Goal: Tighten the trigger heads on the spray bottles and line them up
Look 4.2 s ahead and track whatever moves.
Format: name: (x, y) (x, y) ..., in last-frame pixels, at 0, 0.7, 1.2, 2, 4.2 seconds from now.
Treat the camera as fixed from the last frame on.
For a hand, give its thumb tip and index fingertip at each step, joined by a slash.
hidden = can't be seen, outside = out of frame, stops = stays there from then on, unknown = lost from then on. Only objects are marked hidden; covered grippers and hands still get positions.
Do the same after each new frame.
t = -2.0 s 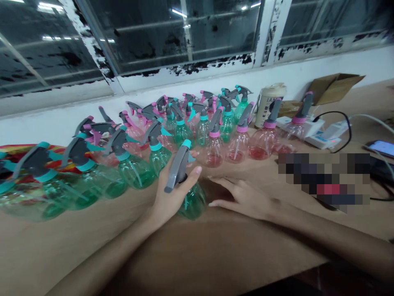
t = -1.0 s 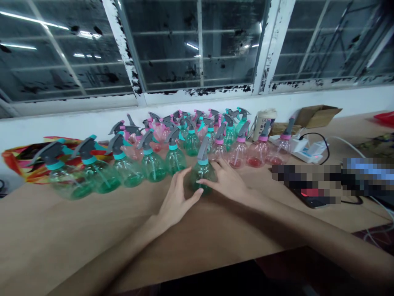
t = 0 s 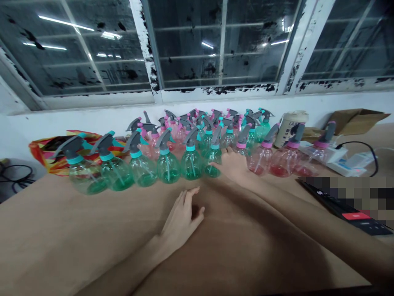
pink spray bottle: (241, 150) (239, 154) (241, 158) (229, 203) (215, 184)
left hand: (198, 208)/(200, 192) (196, 201)/(196, 191) (209, 194)/(208, 186) (236, 178)/(233, 165) (216, 172)/(220, 168)
right hand: (210, 162)/(221, 153) (236, 155)/(247, 144) (235, 159)/(247, 149) (216, 224)/(225, 190) (237, 189)/(231, 177)

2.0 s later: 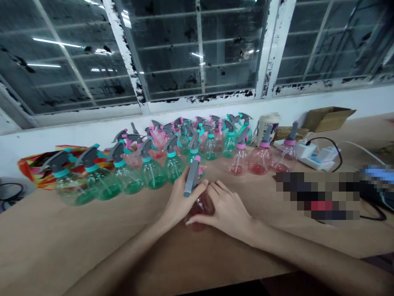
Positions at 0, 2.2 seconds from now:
pink spray bottle: (198, 204) (187, 188)
left hand: (205, 181)/(205, 169) (192, 176)/(195, 172)
right hand: (187, 224)/(201, 192) (218, 191)/(214, 180)

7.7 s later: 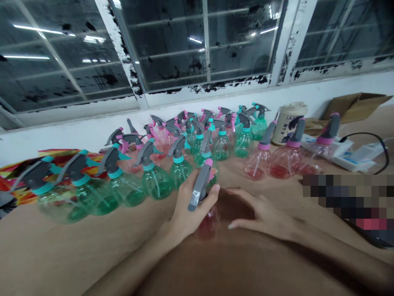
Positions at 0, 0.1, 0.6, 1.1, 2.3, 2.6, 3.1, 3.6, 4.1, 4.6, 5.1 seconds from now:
pink spray bottle: (208, 215) (208, 215) (220, 210) (241, 169) (234, 159) stops
pink spray bottle: (260, 159) (260, 159) (260, 159) (260, 159) (264, 155) (265, 155) (276, 193) (249, 263) (230, 225) (233, 202) (231, 199)
right hand: (232, 224)/(224, 191) (226, 240)/(219, 194) (218, 223)/(221, 197) (239, 174)/(244, 160) (261, 154)/(268, 143) (257, 155)/(265, 147) (258, 195)/(266, 180) (212, 259)/(220, 207) (268, 192)/(260, 189) (258, 188)/(253, 183) (251, 187)/(248, 180)

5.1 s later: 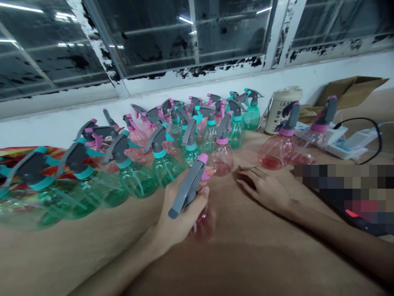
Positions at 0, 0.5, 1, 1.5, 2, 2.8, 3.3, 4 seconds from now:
left hand: (204, 188)/(210, 178) (204, 190)/(208, 187) (205, 190)/(209, 189) (201, 186)/(205, 188) (203, 185)/(205, 185) (205, 184)/(205, 182) (201, 186)/(203, 187) (205, 185)/(208, 181)
right hand: (241, 182)/(238, 174) (238, 190)/(237, 174) (239, 196)/(236, 175) (242, 198)/(236, 176) (243, 199)/(237, 176) (241, 193)/(236, 175) stops

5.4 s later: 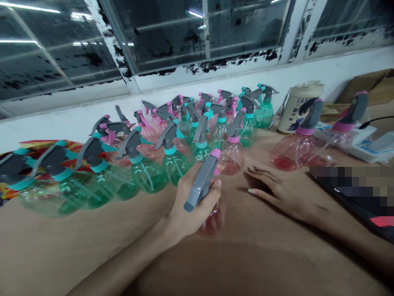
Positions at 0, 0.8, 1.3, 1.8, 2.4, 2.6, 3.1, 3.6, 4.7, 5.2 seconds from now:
pink spray bottle: (210, 210) (211, 213) (216, 215) (259, 210) (270, 157) (264, 150) (262, 143) stops
pink spray bottle: (294, 146) (294, 146) (294, 146) (294, 146) (294, 146) (294, 146) (294, 146) (294, 146) (269, 211) (206, 238)
left hand: (216, 181)/(220, 176) (218, 182)/(222, 172) (230, 181)/(226, 169) (294, 188)/(270, 157) (235, 206)/(237, 190) (232, 204)/(234, 192) (230, 204)/(235, 195) (231, 204)/(235, 195) (256, 213)/(252, 184) (215, 203)/(218, 181)
right hand: (252, 191)/(247, 171) (251, 191)/(248, 172) (242, 219)/(235, 186) (250, 226)/(252, 187) (264, 163)/(275, 151) (262, 155)/(272, 146) (262, 148)/(271, 133) (314, 135)/(321, 130) (268, 210)/(270, 189) (197, 265)/(210, 206)

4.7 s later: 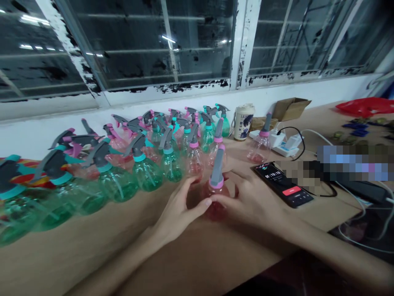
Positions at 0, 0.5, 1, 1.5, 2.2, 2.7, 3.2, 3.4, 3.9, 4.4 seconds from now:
pink spray bottle: (216, 197) (166, 228) (168, 214) (167, 211) (168, 210) (169, 209) (167, 209) (166, 210) (169, 209) (169, 209)
left hand: (206, 200)/(204, 180) (174, 195)/(176, 179) (174, 186)/(177, 183) (177, 183)/(178, 186) (177, 185)/(178, 186) (177, 185)/(177, 187) (177, 184)/(176, 186) (177, 183)/(177, 186) (177, 183)/(180, 178) (176, 184)/(179, 183)
right hand: (212, 195)/(218, 182) (159, 247)/(174, 203) (196, 207)/(191, 191) (195, 206)/(190, 190) (197, 206)/(191, 191) stops

